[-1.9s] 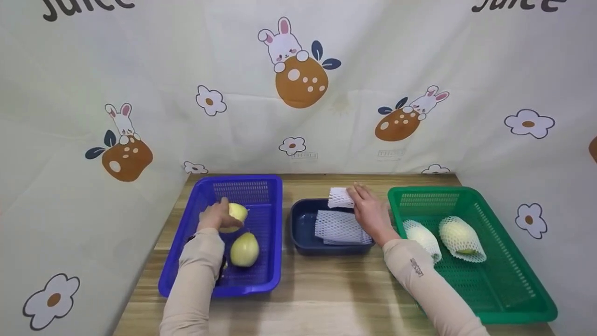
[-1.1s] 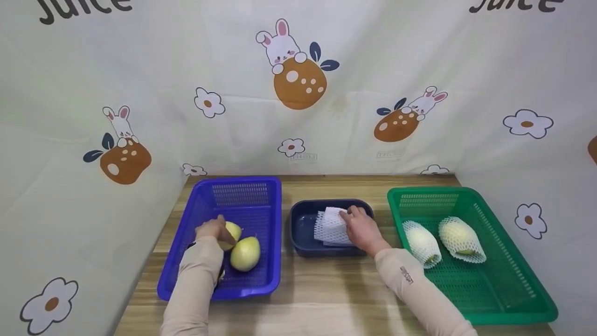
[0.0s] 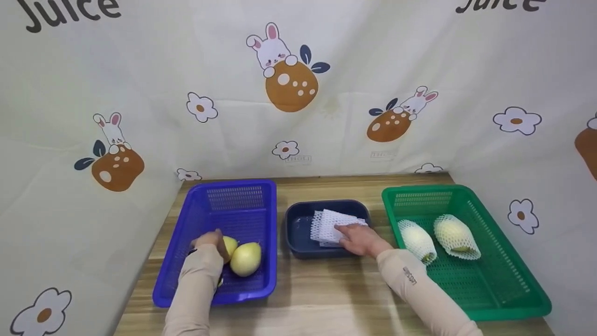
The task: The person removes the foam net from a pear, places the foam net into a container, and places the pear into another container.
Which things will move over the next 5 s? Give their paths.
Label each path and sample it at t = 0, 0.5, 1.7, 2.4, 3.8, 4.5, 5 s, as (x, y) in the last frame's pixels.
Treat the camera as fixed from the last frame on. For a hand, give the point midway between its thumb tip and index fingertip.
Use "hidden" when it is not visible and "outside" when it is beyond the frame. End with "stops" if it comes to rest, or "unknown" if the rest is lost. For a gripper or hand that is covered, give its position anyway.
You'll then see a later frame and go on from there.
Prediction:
right hand: (334, 236) (335, 238) (363, 202) (403, 202) (403, 237) (401, 242) (409, 230)

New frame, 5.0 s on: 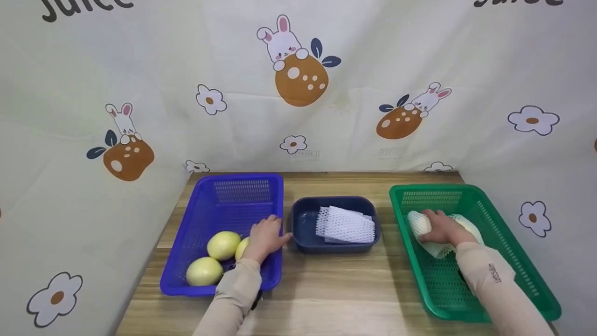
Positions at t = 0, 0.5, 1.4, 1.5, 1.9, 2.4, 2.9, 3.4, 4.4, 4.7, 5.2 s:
yellow pear: (426, 230) (413, 207) (342, 262) (340, 264) (339, 270) (336, 275) stops
white foam net: (428, 233) (413, 210) (339, 261) (337, 263) (337, 269) (335, 274) (338, 275) (338, 275) (341, 276) stops
left hand: (283, 232) (283, 231) (286, 230) (290, 231) (309, 250) (320, 270) (325, 274) (325, 271) (327, 269) (324, 270) (329, 274)
right hand: (415, 229) (404, 207) (337, 263) (336, 266) (335, 272) (333, 278) (333, 278) (336, 281) (342, 282) stops

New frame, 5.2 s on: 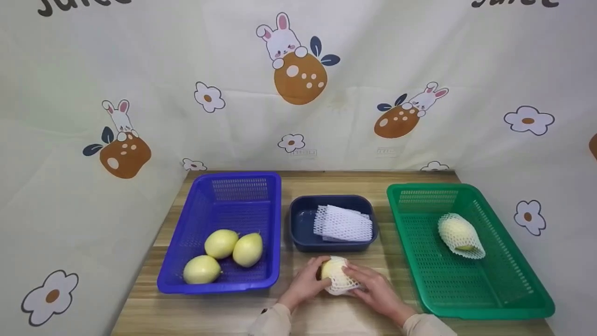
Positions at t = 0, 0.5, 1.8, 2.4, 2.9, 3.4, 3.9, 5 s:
yellow pear: (337, 274) (337, 274) (330, 271) (326, 266) (310, 241) (284, 205) (258, 189) (244, 204)
white foam net: (341, 276) (343, 278) (345, 282) (350, 264) (353, 227) (371, 189) (368, 171) (349, 177)
left hand: (327, 272) (328, 271) (328, 277) (326, 268) (308, 242) (282, 206) (256, 190) (242, 205)
right hand: (342, 283) (339, 284) (348, 279) (359, 263) (369, 233) (388, 194) (384, 176) (360, 180)

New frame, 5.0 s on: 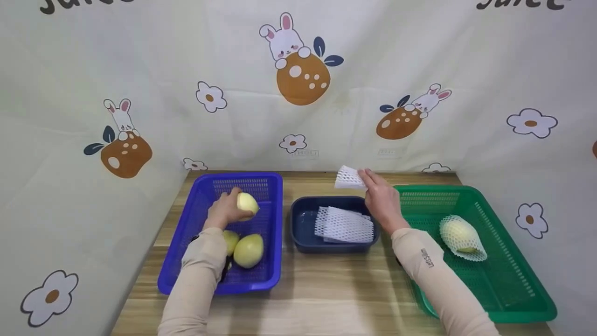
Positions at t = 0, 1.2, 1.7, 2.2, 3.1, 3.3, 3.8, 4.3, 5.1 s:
yellow pear: (245, 204) (252, 223) (261, 227) (262, 233) (263, 234) (262, 233) (263, 214) stops
white foam net: (352, 178) (334, 209) (336, 216) (337, 217) (341, 221) stops
left hand: (244, 205) (248, 223) (254, 227) (256, 232) (255, 234) (255, 233) (265, 212) (285, 217) (288, 231)
right hand: (362, 181) (336, 217) (337, 222) (336, 227) (334, 239) (336, 234) (349, 217) (397, 201) (445, 211)

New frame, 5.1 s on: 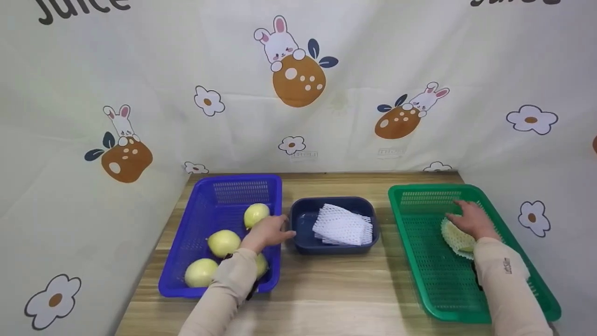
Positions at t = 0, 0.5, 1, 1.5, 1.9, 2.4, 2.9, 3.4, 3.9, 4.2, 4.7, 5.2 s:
yellow pear: (459, 235) (458, 233) (456, 232) (455, 233) (456, 226) (438, 193) (372, 207) (337, 247) (330, 264) (329, 269) (330, 273) (331, 276)
white foam net: (460, 239) (457, 236) (454, 233) (453, 235) (455, 228) (437, 194) (369, 207) (335, 246) (326, 264) (325, 268) (327, 272) (329, 276)
left hand: (287, 233) (287, 233) (287, 234) (287, 233) (286, 234) (286, 235) (286, 236) (286, 235) (286, 234) (286, 234) (297, 232) (312, 252)
right hand: (445, 210) (447, 224) (447, 231) (448, 235) (450, 226) (433, 194) (373, 210) (336, 247) (326, 266) (326, 271) (327, 275) (328, 278)

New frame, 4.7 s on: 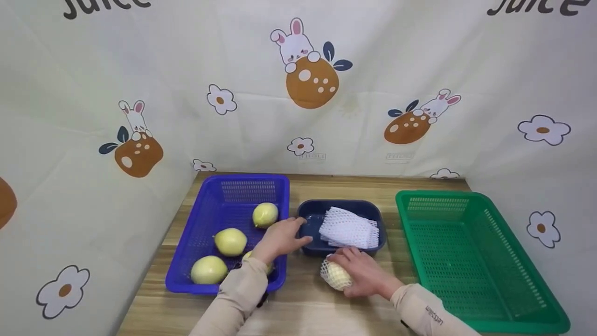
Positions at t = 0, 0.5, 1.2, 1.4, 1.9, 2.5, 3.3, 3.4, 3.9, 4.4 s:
white foam net: (337, 273) (338, 277) (339, 276) (340, 277) (344, 276) (347, 280) (343, 279) (343, 279) (346, 279) (351, 281)
left hand: (305, 233) (319, 254) (328, 272) (329, 272) (333, 270) (335, 269) (328, 273) (329, 273) (332, 274) (338, 276)
right hand: (333, 277) (334, 280) (336, 280) (337, 282) (339, 283) (343, 279) (343, 286) (344, 286) (350, 287) (352, 285)

